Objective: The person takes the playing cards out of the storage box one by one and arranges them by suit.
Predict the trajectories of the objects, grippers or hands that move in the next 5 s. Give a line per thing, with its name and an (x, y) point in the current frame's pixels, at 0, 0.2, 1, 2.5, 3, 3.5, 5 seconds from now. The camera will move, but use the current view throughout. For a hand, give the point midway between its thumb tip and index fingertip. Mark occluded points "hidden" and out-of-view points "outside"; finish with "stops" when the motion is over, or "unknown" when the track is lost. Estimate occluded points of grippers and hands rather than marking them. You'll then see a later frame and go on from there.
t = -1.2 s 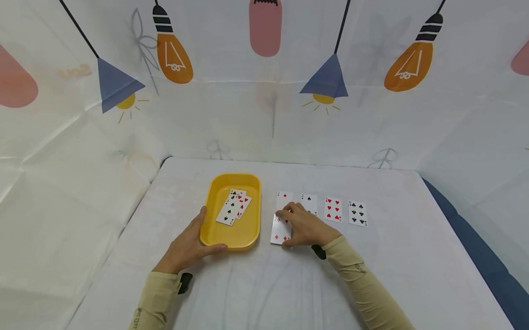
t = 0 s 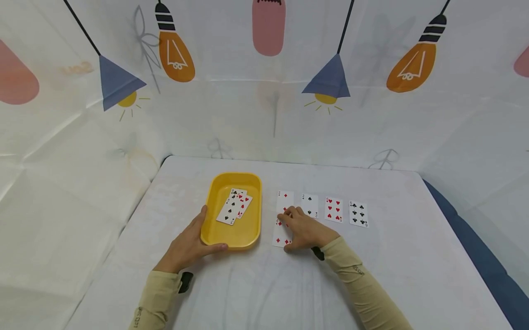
right hand: (282, 236) (282, 235) (274, 212) (242, 203) (233, 206) (228, 210) (228, 212)

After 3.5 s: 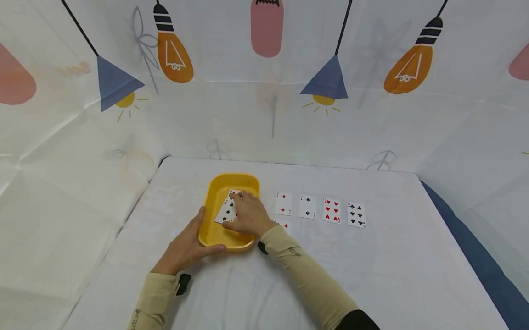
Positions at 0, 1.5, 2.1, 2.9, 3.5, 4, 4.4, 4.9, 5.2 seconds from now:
three of spades card: (227, 212) (226, 212) (225, 210) (223, 207) (229, 208) (237, 208) (247, 206) (266, 204) (278, 208)
right hand: (226, 211) (226, 213) (223, 213) (220, 210) (226, 211) (236, 209) (246, 209) (265, 208) (277, 210)

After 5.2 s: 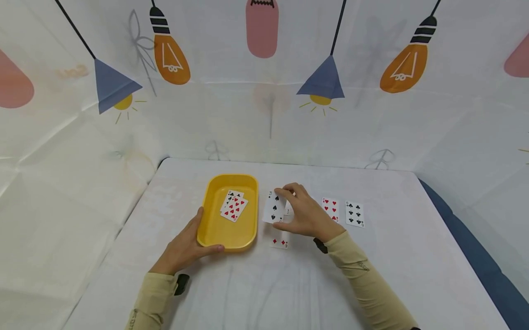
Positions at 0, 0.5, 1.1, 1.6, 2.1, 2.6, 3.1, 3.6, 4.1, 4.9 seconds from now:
three of spades card: (275, 207) (294, 215) (304, 228) (305, 234) stops
right hand: (275, 210) (295, 219) (306, 232) (307, 240) (307, 240) (305, 236) (303, 217) (304, 201) (295, 192) (275, 180)

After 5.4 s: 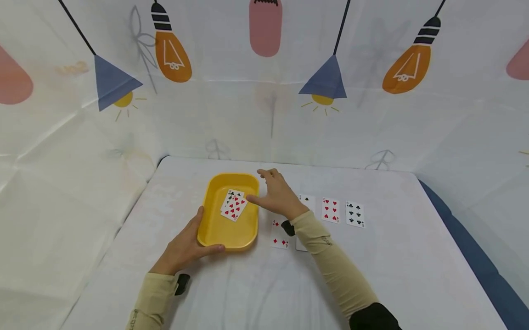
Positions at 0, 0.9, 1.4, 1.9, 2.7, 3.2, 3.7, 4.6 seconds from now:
right hand: (252, 186) (230, 197) (228, 202) (230, 206) (230, 204) stops

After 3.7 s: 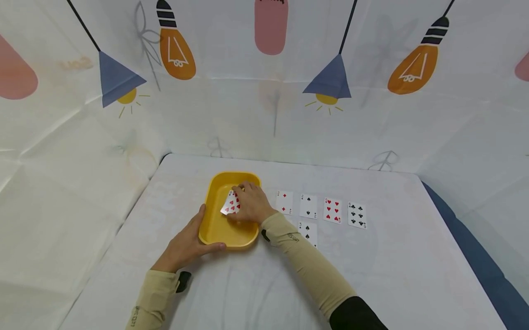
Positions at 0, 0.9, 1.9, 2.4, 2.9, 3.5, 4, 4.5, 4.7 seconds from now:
eight of hearts card: (232, 204) (233, 203) (255, 207) (281, 212) (303, 216) (324, 223) (334, 235) stops
right hand: (229, 203) (229, 200) (250, 204) (272, 210) (295, 216) (318, 224) (330, 236) (330, 242) (330, 242)

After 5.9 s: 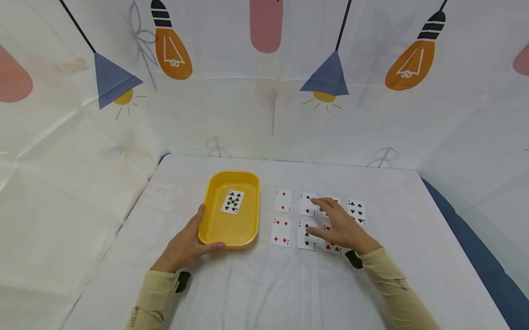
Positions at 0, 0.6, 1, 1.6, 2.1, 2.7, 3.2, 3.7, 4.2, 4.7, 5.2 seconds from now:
right hand: (311, 217) (295, 202) (283, 195) (265, 193) (248, 195) (235, 196) (230, 198) stops

